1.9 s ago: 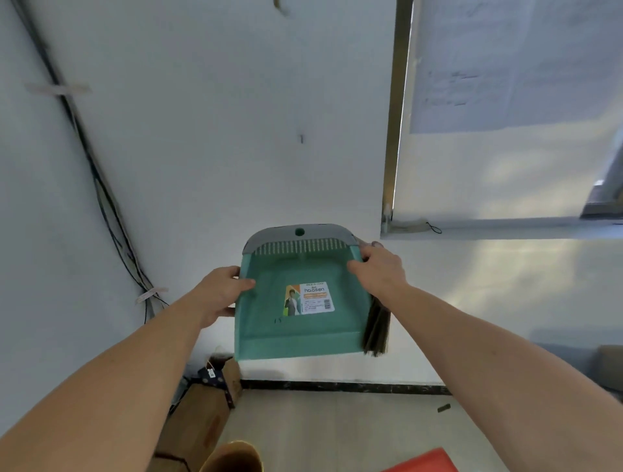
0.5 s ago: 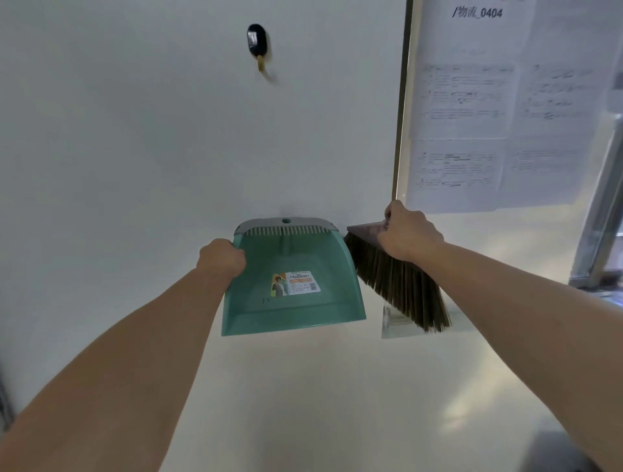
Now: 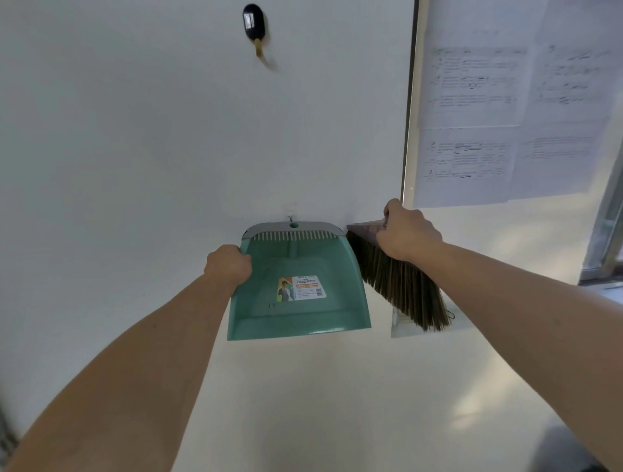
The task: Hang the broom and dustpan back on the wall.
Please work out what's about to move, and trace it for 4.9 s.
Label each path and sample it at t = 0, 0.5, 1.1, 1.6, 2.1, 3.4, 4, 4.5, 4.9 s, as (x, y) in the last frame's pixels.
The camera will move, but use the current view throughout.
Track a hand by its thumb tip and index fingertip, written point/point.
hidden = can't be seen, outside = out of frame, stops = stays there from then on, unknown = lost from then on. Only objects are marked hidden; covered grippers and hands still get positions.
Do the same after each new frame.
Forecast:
broom head with brown bristles: (397, 270) (403, 252) (370, 198) (303, 193) (290, 181) (291, 198) stops
left hand: (243, 256)/(240, 260) (244, 270)/(240, 267) (251, 229)/(231, 210) (252, 167)/(255, 134) (256, 169)/(257, 151) (265, 191)/(260, 169) (264, 194)/(259, 171) (263, 193)/(257, 170) (265, 187)/(254, 164)
right hand: (379, 229)/(387, 216) (390, 208)/(400, 195) (380, 158)/(384, 134) (311, 160)/(303, 127) (302, 149)/(292, 111) (314, 183)/(312, 160) stops

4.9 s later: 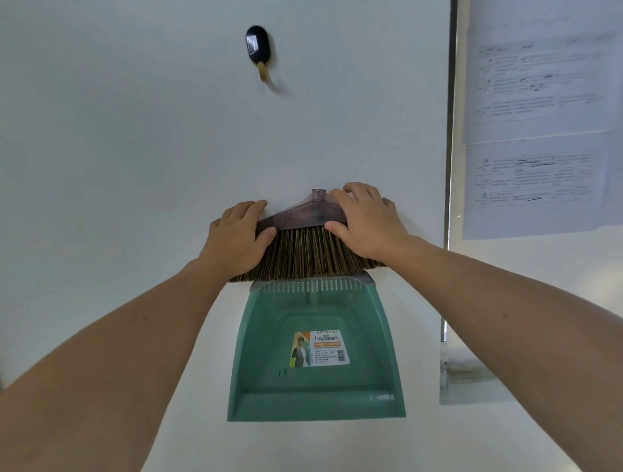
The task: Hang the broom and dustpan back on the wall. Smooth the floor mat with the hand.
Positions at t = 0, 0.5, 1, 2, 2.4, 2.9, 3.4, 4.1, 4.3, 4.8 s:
left hand: (272, 226)/(261, 199) (268, 226)/(246, 185) (278, 266)/(248, 209) unknown
right hand: (327, 219)/(332, 191) (308, 223)/(326, 179) (324, 270)/(349, 205) unknown

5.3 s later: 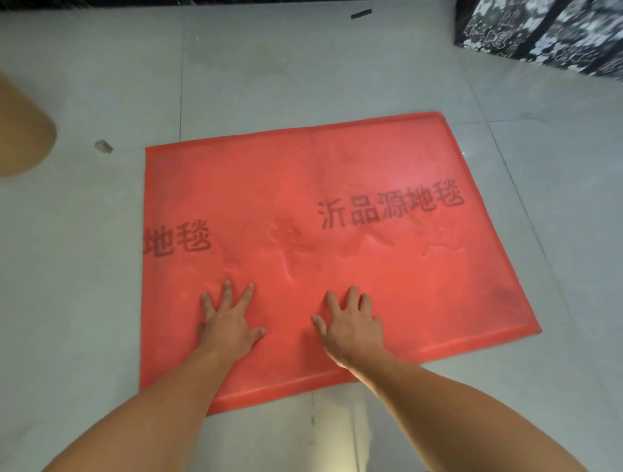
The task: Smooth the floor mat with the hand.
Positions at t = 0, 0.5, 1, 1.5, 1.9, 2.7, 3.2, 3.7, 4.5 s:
red floor mat: (325, 234) (336, 243) (340, 244) (351, 246) (352, 247) (352, 244) (350, 242) (349, 242) (354, 235)
left hand: (264, 327)/(248, 280) (243, 323)/(216, 278) (244, 327)/(212, 285) (255, 326)/(225, 283) (255, 326)/(225, 284) (256, 323)/(225, 283) (256, 321)/(225, 281) (256, 323)/(226, 281) (235, 206)/(215, 183)
right hand: (315, 315)/(330, 294) (291, 301)/(294, 270) (287, 312)/(286, 276) (300, 312)/(300, 278) (300, 313)/(299, 278) (300, 310)/(299, 273) (300, 308)/(298, 272) (300, 307)/(299, 272) (279, 227)/(295, 192)

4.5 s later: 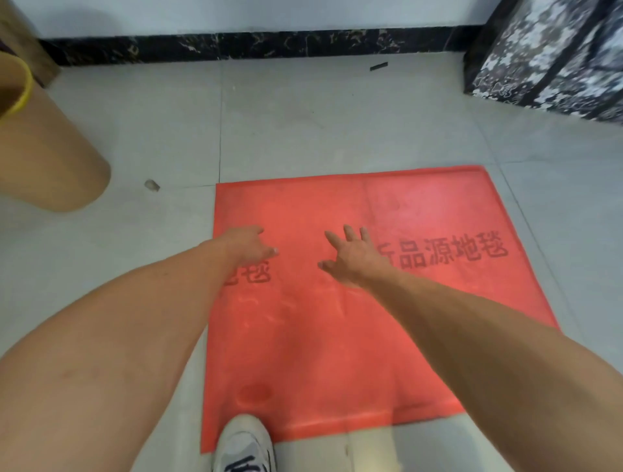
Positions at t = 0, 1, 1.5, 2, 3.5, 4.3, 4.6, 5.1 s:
left hand: (278, 245)/(259, 223) (275, 225)/(257, 177) (281, 228)/(261, 180) (279, 225)/(261, 178) (277, 227)/(260, 179) (359, 209)/(343, 174) (420, 215)/(410, 171) (420, 216)/(407, 171)
right hand: (316, 263)/(327, 230) (275, 204)/(279, 180) (275, 202)/(279, 178) (300, 197)/(304, 175) (418, 179)/(428, 166) (426, 178)/(441, 165) (426, 179)/(441, 165) (442, 174)/(461, 163)

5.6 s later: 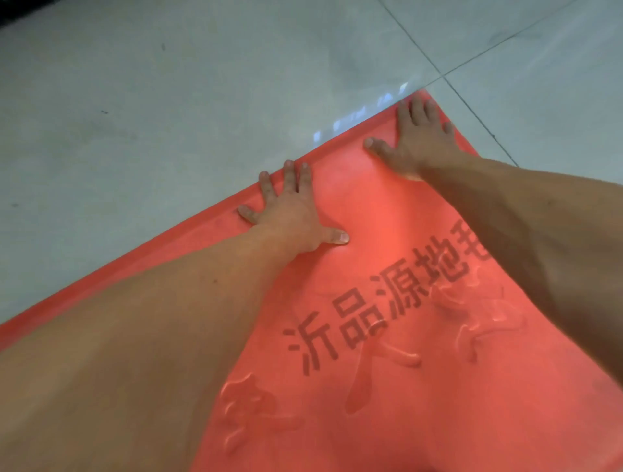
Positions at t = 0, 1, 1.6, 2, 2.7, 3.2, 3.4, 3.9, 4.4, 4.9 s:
left hand: (348, 239)/(301, 161) (348, 240)/(301, 163) (346, 237)/(343, 203) (378, 281)/(345, 207) (476, 418)/(478, 329) (472, 416)/(476, 328) (471, 414)/(475, 327) (464, 409)/(463, 338) (423, 458)/(412, 379) outside/(281, 409)
right hand: (369, 141)/(405, 99) (448, 240)/(500, 198) (481, 285)/(537, 246) (521, 332)/(586, 300) (527, 340)/(587, 306) (562, 383)/outside (569, 405)/outside (502, 434)/(567, 405) (425, 443)/(449, 387) (293, 444)/(303, 377)

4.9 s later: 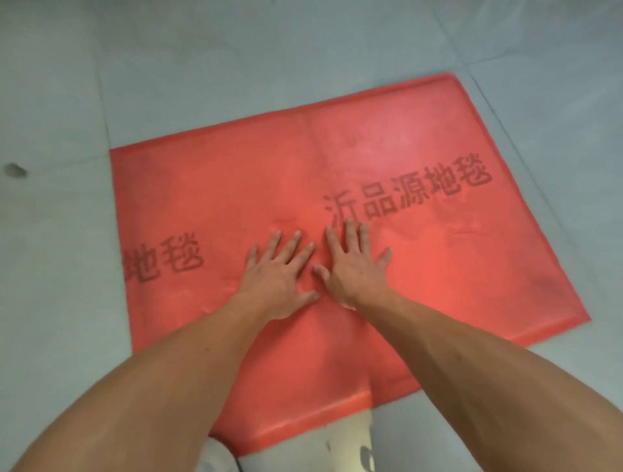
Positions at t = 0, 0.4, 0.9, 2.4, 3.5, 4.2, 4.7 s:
left hand: (321, 292)/(312, 238) (263, 301)/(232, 242) (192, 273)/(146, 250) (195, 276)/(156, 248) (197, 240)/(150, 215) (198, 239)/(150, 215) (161, 188)/(126, 181)
right hand: (315, 263)/(330, 224) (279, 265)/(275, 224) (232, 257)/(240, 212) stops

